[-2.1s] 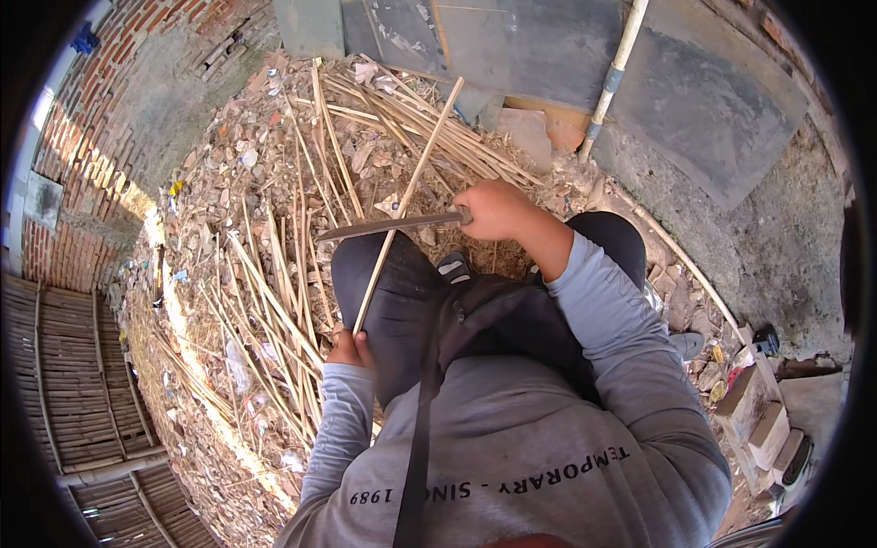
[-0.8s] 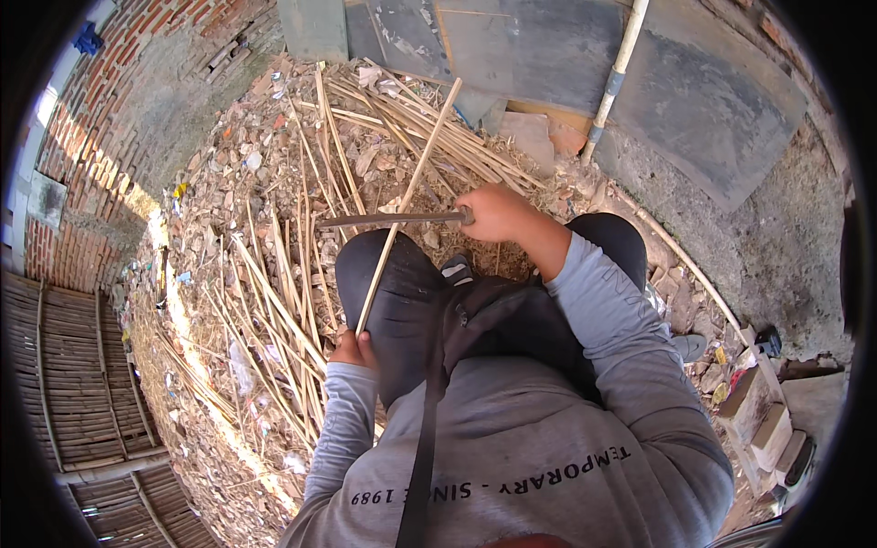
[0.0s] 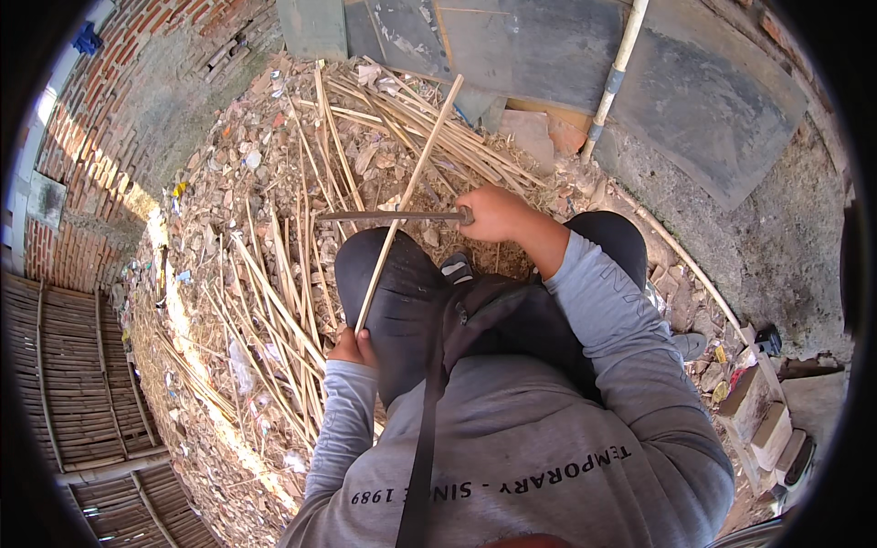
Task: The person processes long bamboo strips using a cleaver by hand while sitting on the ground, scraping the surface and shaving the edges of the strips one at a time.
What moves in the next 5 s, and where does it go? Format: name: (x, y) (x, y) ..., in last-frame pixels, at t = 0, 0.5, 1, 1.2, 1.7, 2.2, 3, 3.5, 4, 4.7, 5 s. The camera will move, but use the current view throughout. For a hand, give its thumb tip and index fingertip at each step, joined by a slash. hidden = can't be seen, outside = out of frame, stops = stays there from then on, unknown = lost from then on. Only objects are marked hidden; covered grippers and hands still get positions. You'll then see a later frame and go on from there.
long metal cleaver: (400, 215) (417, 190) (400, 211) (396, 220) (397, 214) (398, 214) (413, 205) (398, 214) (399, 218) (422, 171) (401, 213)
right hand: (463, 228)/(466, 217) (481, 211)/(478, 196) (471, 222)/(468, 208) (463, 232)/(464, 215) (461, 226)/(466, 212) (464, 225)/(468, 214) (476, 218)/(478, 207) (472, 226)/(470, 215) (468, 226)/(471, 213) (481, 203)/(479, 190) (474, 222)/(467, 206)

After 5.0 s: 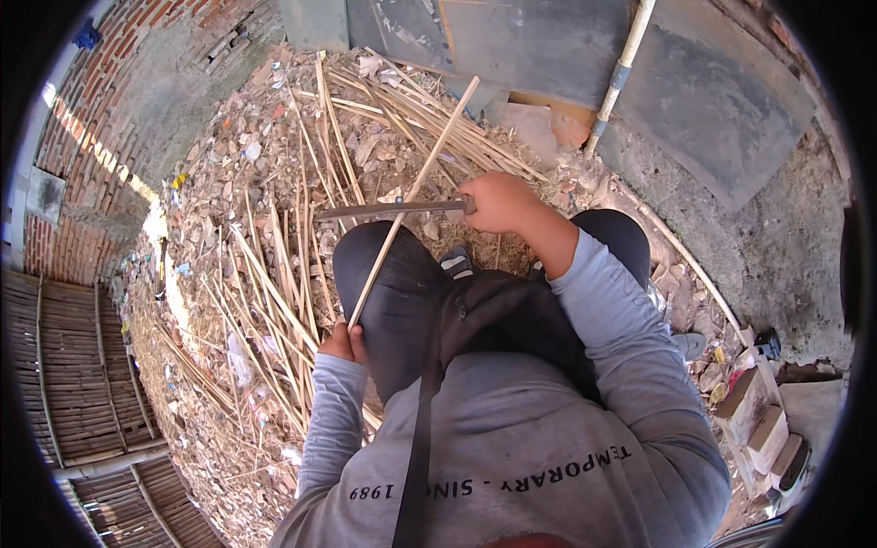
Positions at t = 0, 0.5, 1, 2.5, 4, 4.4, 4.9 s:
long metal cleaver: (400, 207) (407, 192) (415, 183) (412, 186) (429, 159) (406, 200) (450, 120)
long bamboo strip: (393, 230) (378, 258) (372, 265) (369, 266) (366, 263) (375, 250) (371, 254)
left hand: (355, 327)/(349, 339) (337, 348)/(332, 359) (330, 348)/(324, 360) (327, 359)/(323, 367) (323, 364)/(321, 372) (334, 355)/(332, 358) (332, 353)/(330, 356)
right hand: (475, 217)/(468, 200) (473, 215)/(472, 201) (479, 206)/(481, 194) (484, 202)/(485, 189) (489, 183)/(495, 167) (479, 206)/(474, 190) (499, 169)/(506, 156)

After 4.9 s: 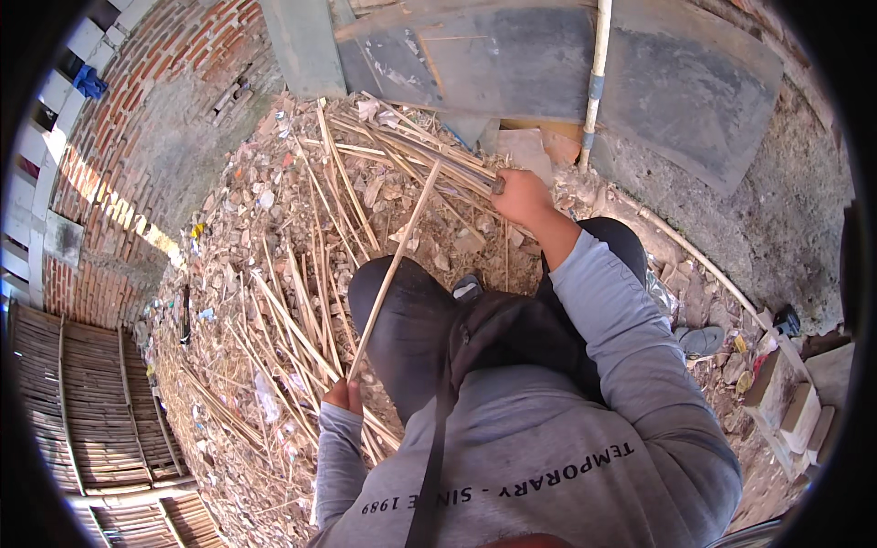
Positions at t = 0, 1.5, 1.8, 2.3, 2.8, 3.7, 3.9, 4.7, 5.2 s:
long metal cleaver: (441, 156) (447, 149) (407, 222) (408, 224) (407, 223) (405, 223) (405, 222) (404, 221) (404, 242)
long bamboo strip: (384, 289) (394, 279) (396, 266) (397, 263) (397, 264) (396, 255) (395, 254) (394, 256) (389, 258)
left hand: (354, 383)/(352, 386) (368, 383)/(374, 391) (374, 378)/(383, 388) (373, 374)/(383, 384) (375, 373)/(387, 384) (374, 371)/(388, 378) stops
right hand: (492, 196)/(497, 183) (482, 187)/(490, 178) (468, 225)/(470, 212) (464, 230)/(469, 218) (463, 231)/(471, 221) (460, 233)/(469, 223) stops

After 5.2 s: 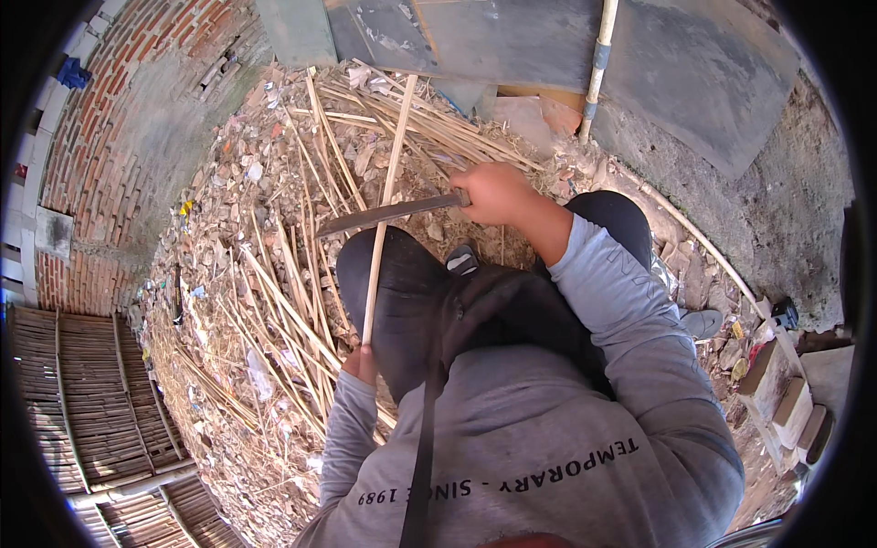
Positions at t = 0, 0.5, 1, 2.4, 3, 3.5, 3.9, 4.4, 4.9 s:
long metal cleaver: (396, 211) (407, 217) (428, 152) (414, 165) (411, 171) stops
long bamboo strip: (381, 227) (395, 239) (397, 231) (394, 223) (393, 227) (392, 227) (392, 225) stops
left hand: (363, 344)/(377, 351) (368, 342)/(366, 349) (366, 337)/(363, 350) (365, 337)/(363, 346) stops
right hand: (461, 207)/(466, 192) (471, 215)/(475, 198) (479, 186)/(485, 173) (468, 193)/(471, 177) (469, 200)/(471, 185) (467, 200)/(472, 186) (465, 201)/(469, 185) stops

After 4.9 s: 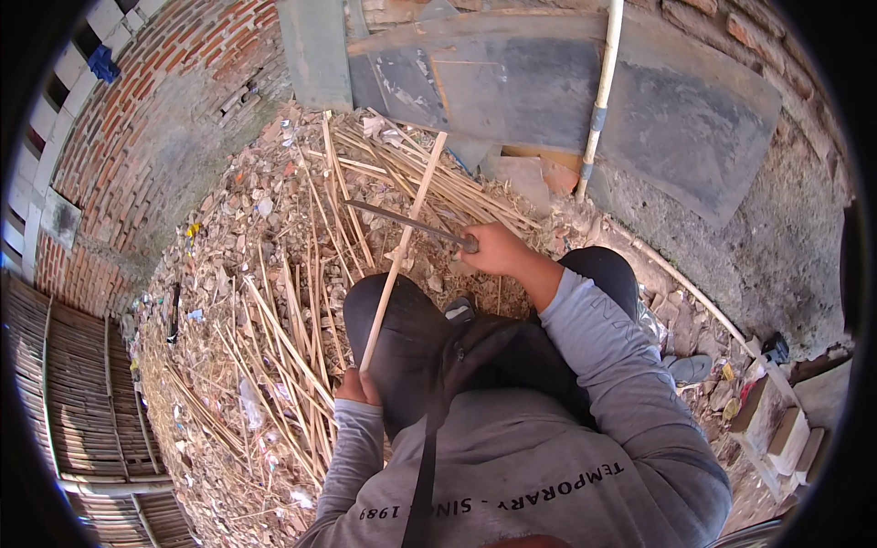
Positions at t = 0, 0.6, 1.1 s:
long metal cleaver: (415, 223) (422, 211) (434, 191)
long bamboo strip: (395, 267) (385, 263) (309, 295)
left hand: (363, 371)/(361, 378) (362, 371)/(360, 378) (312, 392)/(317, 398)
right hand: (461, 258)/(468, 244) (472, 244)/(475, 230) (476, 226)/(486, 213)

